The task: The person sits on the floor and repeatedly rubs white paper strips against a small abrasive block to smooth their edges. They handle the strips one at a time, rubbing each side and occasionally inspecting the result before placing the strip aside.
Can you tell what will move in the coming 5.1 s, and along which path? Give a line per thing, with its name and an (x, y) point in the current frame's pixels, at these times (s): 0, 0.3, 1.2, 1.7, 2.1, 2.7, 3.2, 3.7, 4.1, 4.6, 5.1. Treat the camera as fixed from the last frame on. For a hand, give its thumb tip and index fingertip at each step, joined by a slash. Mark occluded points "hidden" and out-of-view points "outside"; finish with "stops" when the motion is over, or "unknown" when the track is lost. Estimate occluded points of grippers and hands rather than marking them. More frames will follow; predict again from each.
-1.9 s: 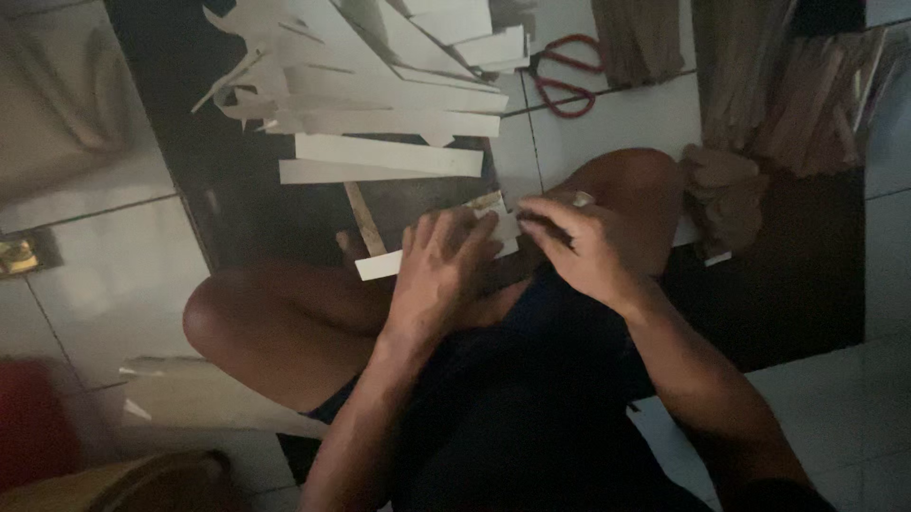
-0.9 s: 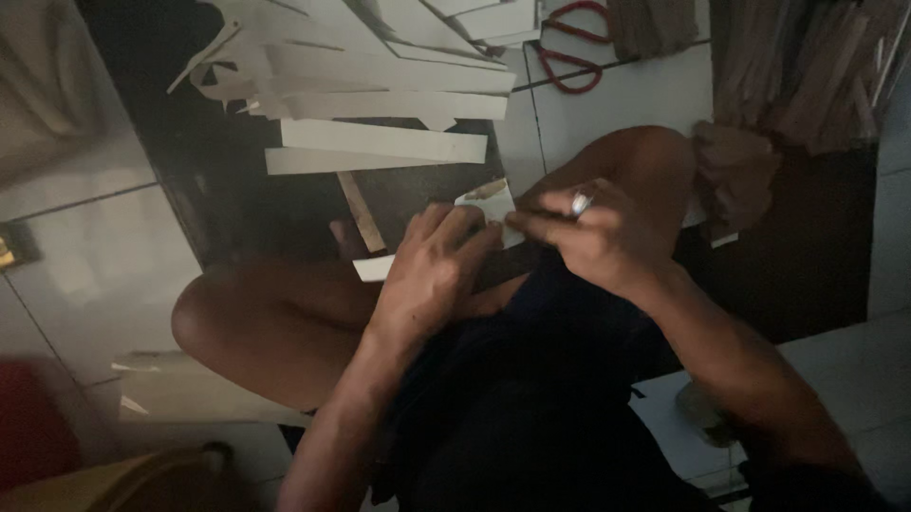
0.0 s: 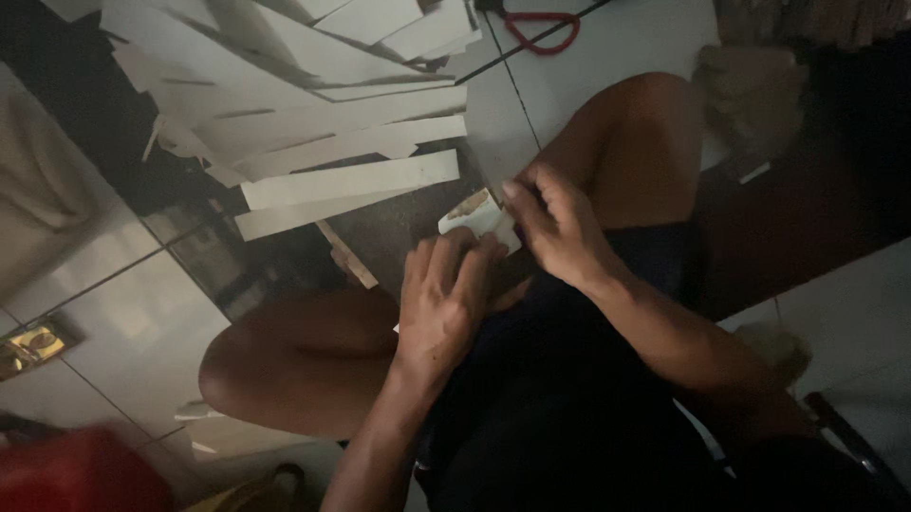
white paper strip: (498, 232) (504, 226) (511, 206) (511, 202) (509, 204) (568, 177) (518, 244) (371, 311) (370, 316) (365, 319) (382, 341)
left hand: (515, 280)/(495, 242) (502, 267)/(495, 239) (492, 265)/(498, 241) (492, 267)/(501, 238) (498, 267)/(502, 243) (508, 284)/(503, 248) (496, 292)/(496, 244) (474, 280)/(482, 250) (474, 279)/(480, 251) (502, 309)/(483, 263) (496, 301)/(483, 251)
right hand: (510, 189)/(508, 195) (513, 180)/(514, 191) (514, 140)/(519, 161) (516, 130)/(524, 145) (519, 130)/(526, 142) (643, 80)/(632, 92) (542, 346)/(543, 324) (510, 249)/(500, 234) (516, 247)/(500, 240) (535, 241)/(505, 233) (502, 211)/(501, 222)

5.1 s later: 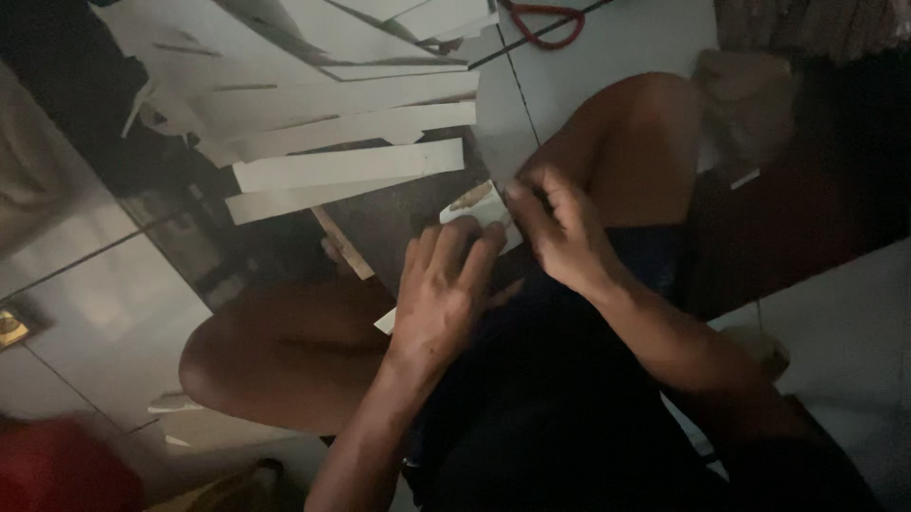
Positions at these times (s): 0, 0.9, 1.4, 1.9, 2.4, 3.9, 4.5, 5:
white paper strip: (390, 320) (502, 235) (508, 230) (509, 224) (507, 218) (536, 136) (599, 229) (587, 204)
left hand: (508, 282)/(498, 229) (480, 264)/(496, 233) (479, 269)/(497, 238) (479, 264)/(497, 237) (486, 263)/(499, 236) (507, 274)/(504, 232) (528, 255)/(503, 209) (529, 237)/(534, 238)
right hand: (515, 192)/(513, 204) (515, 174)/(519, 189) (517, 159)/(520, 172) (512, 150)/(514, 164) (502, 146)/(508, 160) (602, 47)/(603, 63) (722, 395)/(736, 389) (739, 284)/(730, 259)

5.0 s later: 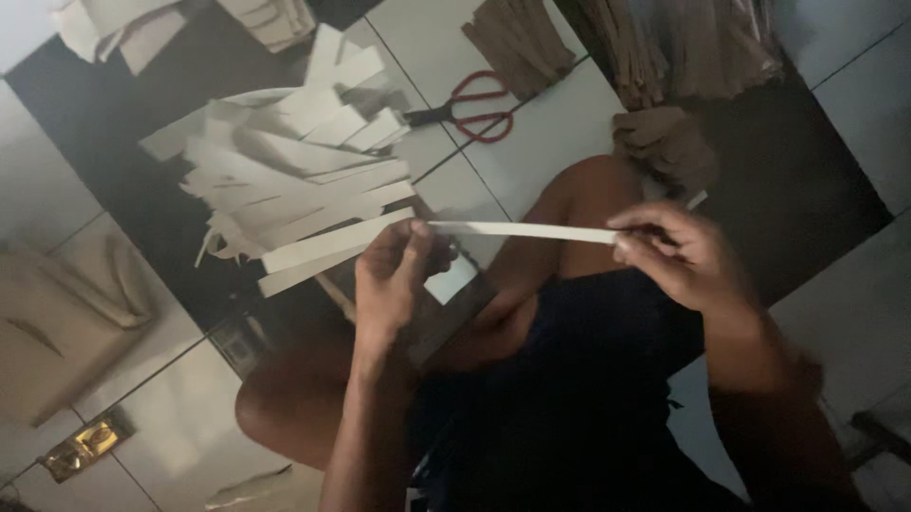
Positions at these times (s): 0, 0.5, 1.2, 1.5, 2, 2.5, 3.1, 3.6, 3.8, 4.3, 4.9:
white paper strip: (522, 230) (495, 146) (475, 138) stops
white paper strip: (332, 242) (332, 242) (343, 234) (343, 235) (345, 261) (410, 274) (377, 300) (382, 309) (386, 308) (380, 304) (401, 320)
white paper strip: (339, 209) (339, 209) (339, 209) (339, 209) (360, 213) (376, 195) stops
left hand: (424, 226)/(441, 234) (408, 220)/(400, 217) (403, 236)/(392, 201) (406, 229)/(395, 199) (390, 277)/(397, 224) (441, 283)/(445, 240) (448, 256)/(439, 224) (452, 264)/(440, 232) (450, 262)/(444, 231) (448, 261)/(440, 220) (482, 257)/(458, 217)
right hand: (626, 244)/(615, 228) (545, 179)/(550, 163) (594, 167)/(592, 144) (593, 160)/(587, 142) (608, 159)/(602, 144) (485, 225)/(468, 205) (466, 219)/(454, 206) (494, 226)/(464, 218) (475, 211)/(455, 199) (472, 212)/(457, 211) (472, 204)/(472, 201)

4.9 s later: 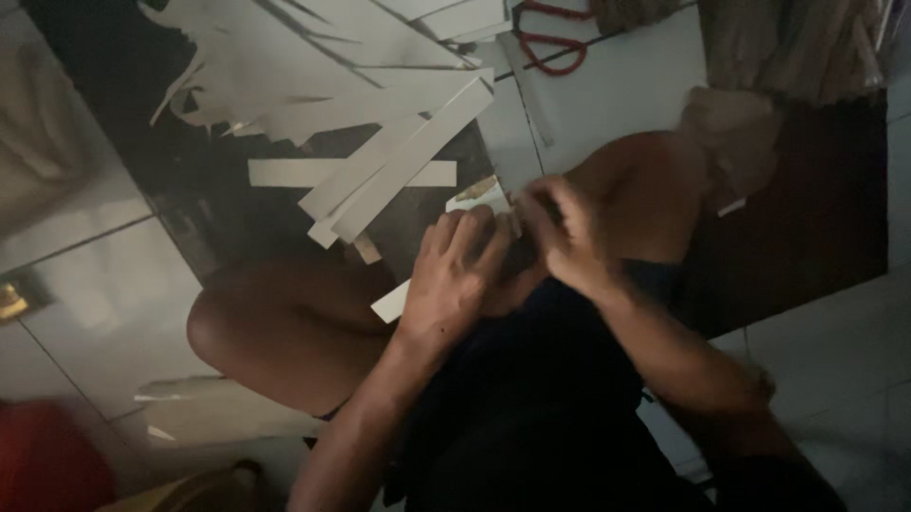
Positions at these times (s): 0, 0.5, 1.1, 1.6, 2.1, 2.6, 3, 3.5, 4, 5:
white paper strip: (397, 300) (394, 299) (515, 220) (525, 200) (523, 200) (554, 185) (530, 270) (379, 289) (377, 287) (384, 308)
left hand: (517, 272)/(509, 224) (501, 263)/(500, 222) (487, 255)/(501, 222) (489, 254)/(503, 219) (493, 247)/(510, 219) (501, 265)/(523, 219) (527, 244)/(535, 213) (486, 269)/(486, 227) (492, 271)/(490, 236) (509, 283)/(505, 232)
right hand: (522, 202)/(521, 196) (519, 186)/(513, 194) (527, 173)/(526, 186) (534, 152)/(533, 166) (536, 145)/(537, 159) (603, 107)/(619, 101) (580, 395)/(578, 368) (519, 244)/(504, 216) (527, 238)/(512, 226) (531, 199)/(528, 204)

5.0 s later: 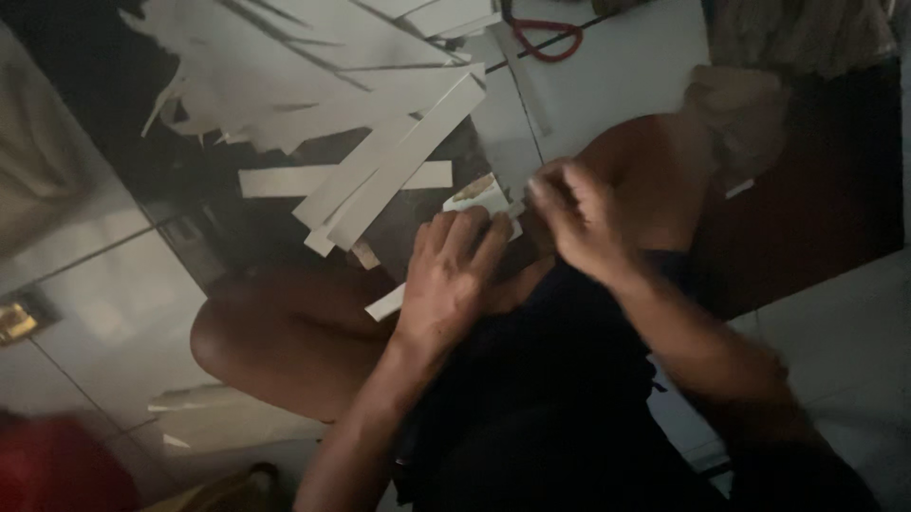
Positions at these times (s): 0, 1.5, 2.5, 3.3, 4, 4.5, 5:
white paper strip: (389, 302) (514, 214) (522, 219) (519, 216) (519, 214) stops
left hand: (513, 270)/(506, 219) (489, 253)/(505, 225) (500, 262)/(521, 228) (496, 263)/(516, 237) (499, 263)/(517, 237) (507, 262)/(519, 235) (508, 263)/(518, 238)
right hand: (532, 183)/(529, 187) (515, 182)/(515, 193) (518, 179)/(517, 196) (516, 168)/(516, 186) (511, 160)/(515, 180) (505, 159)/(510, 176) (501, 152)/(510, 169)

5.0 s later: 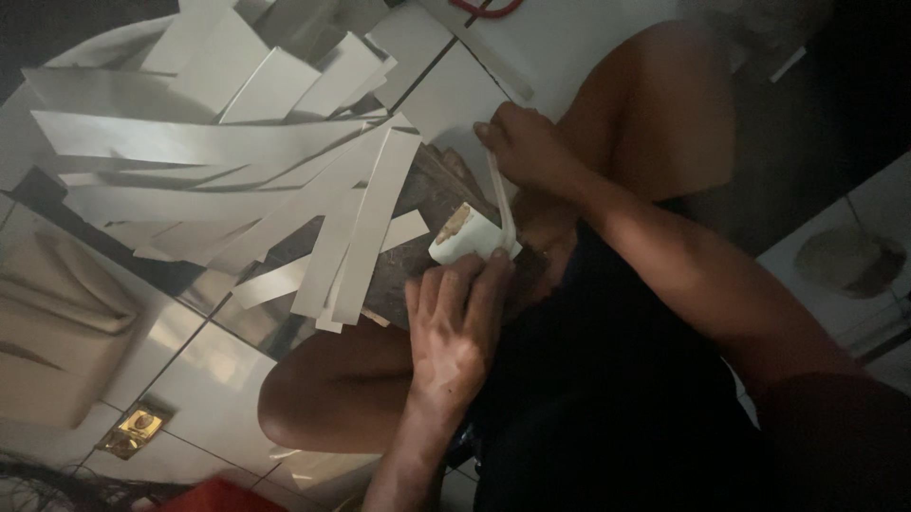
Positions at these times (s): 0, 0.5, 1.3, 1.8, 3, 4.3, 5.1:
white paper strip: (503, 199) (501, 196) (552, 278) (566, 217) (485, 23) stops
white paper strip: (374, 226) (374, 226) (374, 226) (374, 226) (467, 258) (404, 333) (506, 237)
left hand: (500, 281)/(501, 255) (502, 280)/(506, 255) (482, 321)/(442, 271) (432, 356)/(400, 300) (454, 310)/(446, 284) (500, 304)/(486, 274) (506, 293)/(487, 267)
right hand: (476, 125)/(495, 134) (478, 115)/(499, 125) (753, 348)/(753, 340) (711, 251)/(699, 238) (602, 146)/(596, 128) (535, 242)/(512, 246) (506, 194)/(507, 200)

